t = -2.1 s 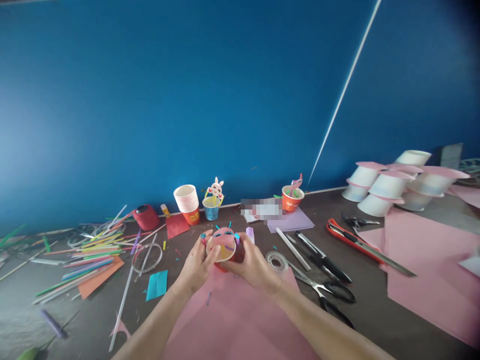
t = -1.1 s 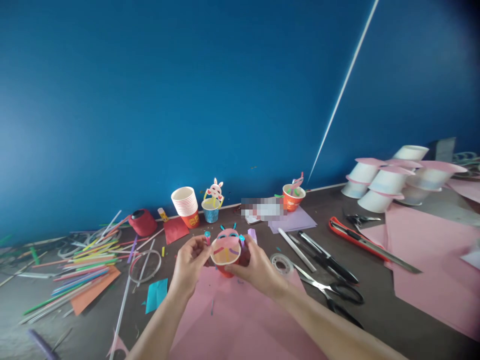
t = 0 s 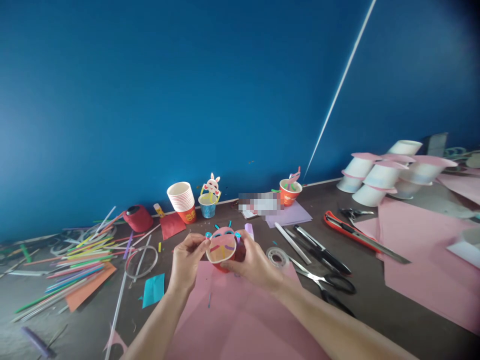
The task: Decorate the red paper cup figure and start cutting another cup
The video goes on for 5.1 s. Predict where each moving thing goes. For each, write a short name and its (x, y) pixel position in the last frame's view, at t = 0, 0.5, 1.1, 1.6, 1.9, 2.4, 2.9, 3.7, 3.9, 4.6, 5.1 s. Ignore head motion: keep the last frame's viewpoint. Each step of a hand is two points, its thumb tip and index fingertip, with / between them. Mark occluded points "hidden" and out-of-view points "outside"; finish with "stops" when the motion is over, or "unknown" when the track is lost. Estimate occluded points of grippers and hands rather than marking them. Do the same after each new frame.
roll of clear tape: (277, 258) (277, 258) (277, 258) (277, 258) (277, 258) (275, 261) (256, 288) (251, 297) (249, 297) (252, 296) (249, 300)
left hand: (209, 241)/(208, 244) (208, 241)/(206, 240) (205, 244)/(201, 243) (202, 245)/(197, 245) (201, 246)/(198, 245) (201, 247)/(194, 235) (238, 300)/(238, 293) (229, 299)/(231, 311) (228, 300)/(229, 312) (225, 296)/(230, 296) (228, 301)/(231, 311)
right hand: (221, 260)/(229, 240) (222, 263)/(230, 239) (247, 264)/(244, 221) (271, 276)/(263, 241) (272, 271)/(263, 242) (275, 270)/(269, 247) (255, 315)/(247, 274) (248, 328)/(239, 286) (246, 325)/(242, 288) (246, 318)/(245, 287) (243, 324)/(245, 294)

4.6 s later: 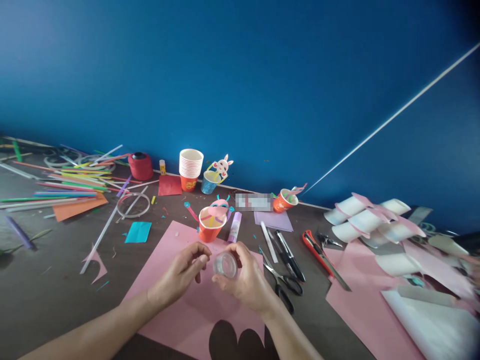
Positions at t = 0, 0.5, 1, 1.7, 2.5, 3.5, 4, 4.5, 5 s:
roll of clear tape: (226, 265) (223, 267) (227, 265) (223, 265) (205, 275) (206, 277) (207, 280) (239, 312) (239, 312)
black-handled scissors: (279, 278) (279, 278) (279, 278) (279, 278) (285, 285) (243, 280) (241, 282) (269, 281) (282, 275)
left hand: (207, 256)/(210, 258) (207, 261)/(207, 269) (206, 262)/(205, 270) (208, 259)/(208, 265) (207, 258)/(211, 258) (207, 261)/(210, 265) (209, 263)/(211, 268) (204, 249)/(200, 256) (199, 240)/(195, 248)
right hand: (218, 278)/(225, 256) (214, 281)/(223, 260) (220, 272)/(227, 259) (216, 269)/(221, 256) (294, 297)/(291, 288) (261, 295)/(256, 284) (256, 292)/(256, 285) (278, 292)/(278, 286) (288, 292)/(290, 279)

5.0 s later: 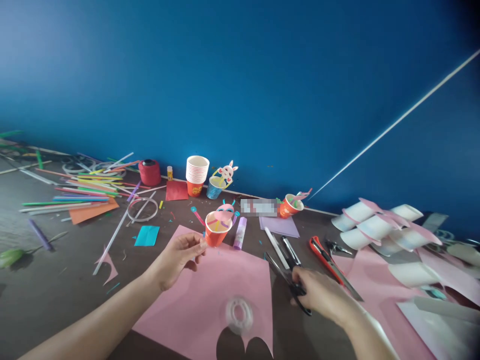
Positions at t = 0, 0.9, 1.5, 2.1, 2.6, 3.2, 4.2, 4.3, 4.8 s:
black-handled scissors: (289, 281) (265, 248) (265, 248) (265, 248) hidden hidden hidden hidden hidden
left hand: (207, 243)/(203, 251) (214, 258)/(220, 260) (191, 215)/(189, 206) (208, 213)/(212, 208) (211, 212)/(212, 207) (214, 211)/(216, 205) (213, 212)/(215, 206) stops
right hand: (296, 300)/(298, 286) (225, 256)/(225, 268) (250, 198)/(249, 199) (235, 198)/(232, 202) (223, 204)/(220, 203) stops

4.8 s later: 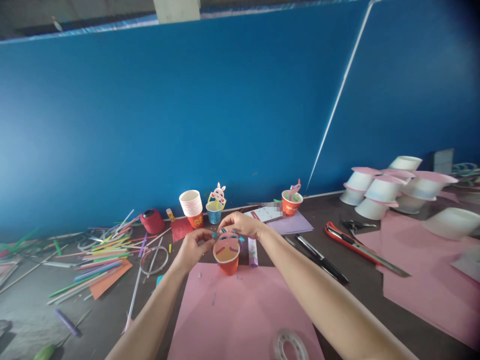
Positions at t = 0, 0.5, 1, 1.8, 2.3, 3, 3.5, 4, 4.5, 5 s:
red paper cup with pink figure decoration: (227, 254) (228, 254) (230, 254) (233, 257) (235, 258) (234, 259) (232, 259) (232, 260) (235, 266) (234, 266)
left hand: (215, 241)/(215, 236) (217, 239)/(215, 235) (220, 240)/(219, 234) (218, 246)/(215, 233) (220, 243)/(218, 240) (219, 242)/(216, 239) (218, 240)/(215, 239) (220, 241)/(217, 241) (224, 249)/(224, 246) (226, 252)/(229, 250)
right hand: (220, 232)/(219, 233) (225, 231)/(219, 231) (224, 233)/(221, 231) (220, 235)/(218, 234) (220, 236)/(220, 235) (220, 239)/(221, 236) (222, 229)/(220, 233) (237, 245)/(234, 235) (232, 247)/(234, 245) (230, 247)/(233, 246)

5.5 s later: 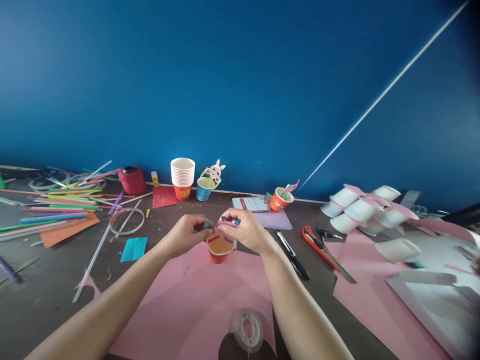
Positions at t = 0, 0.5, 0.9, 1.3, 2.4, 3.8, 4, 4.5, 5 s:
red paper cup with pink figure decoration: (221, 244) (221, 243) (222, 244) (223, 249) (212, 233) (183, 199) (183, 200) (179, 204) (187, 211)
left hand: (212, 230)/(216, 232) (212, 227)/(214, 226) (214, 230)/(217, 231) (215, 232)/(217, 231) (206, 219)/(204, 220) (177, 203)/(178, 192) (171, 202)/(175, 193) (169, 203)/(174, 196) (183, 214)/(185, 200)
right hand: (218, 226)/(221, 226) (221, 226)/(222, 225) (220, 226)/(221, 226) (218, 226)/(222, 226) (220, 226)/(217, 215) (218, 220)/(216, 217) (204, 236)/(199, 233) (204, 236)/(201, 239) (234, 217)/(231, 212)

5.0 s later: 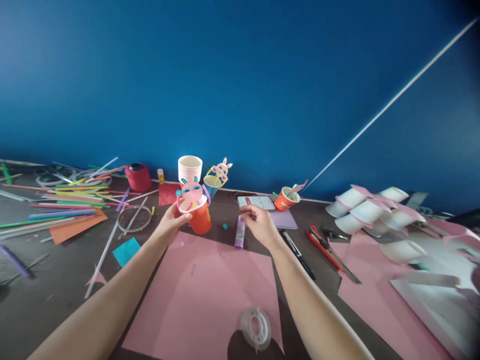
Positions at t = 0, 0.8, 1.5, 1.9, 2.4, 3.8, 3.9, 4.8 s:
red paper cup with pink figure decoration: (196, 210) (216, 223) (222, 203) (215, 206) (235, 218) (209, 238) (210, 238) (214, 239)
small teal paper cutout: (225, 226) hidden hidden hidden hidden (259, 233) stops
left hand: (193, 214)/(193, 198) (218, 234)/(217, 209) (249, 228)/(258, 217) (242, 232)/(247, 226) (243, 230)/(241, 201) (211, 260)/(203, 215) (212, 259)/(203, 214) (233, 281)/(239, 274)
right hand: (243, 217)/(239, 211) (240, 233)/(236, 227) (238, 231)/(234, 227) (239, 233)/(233, 233) (234, 241)/(229, 236) (244, 232)/(242, 225) (244, 232)/(242, 228) (245, 242)/(237, 241)

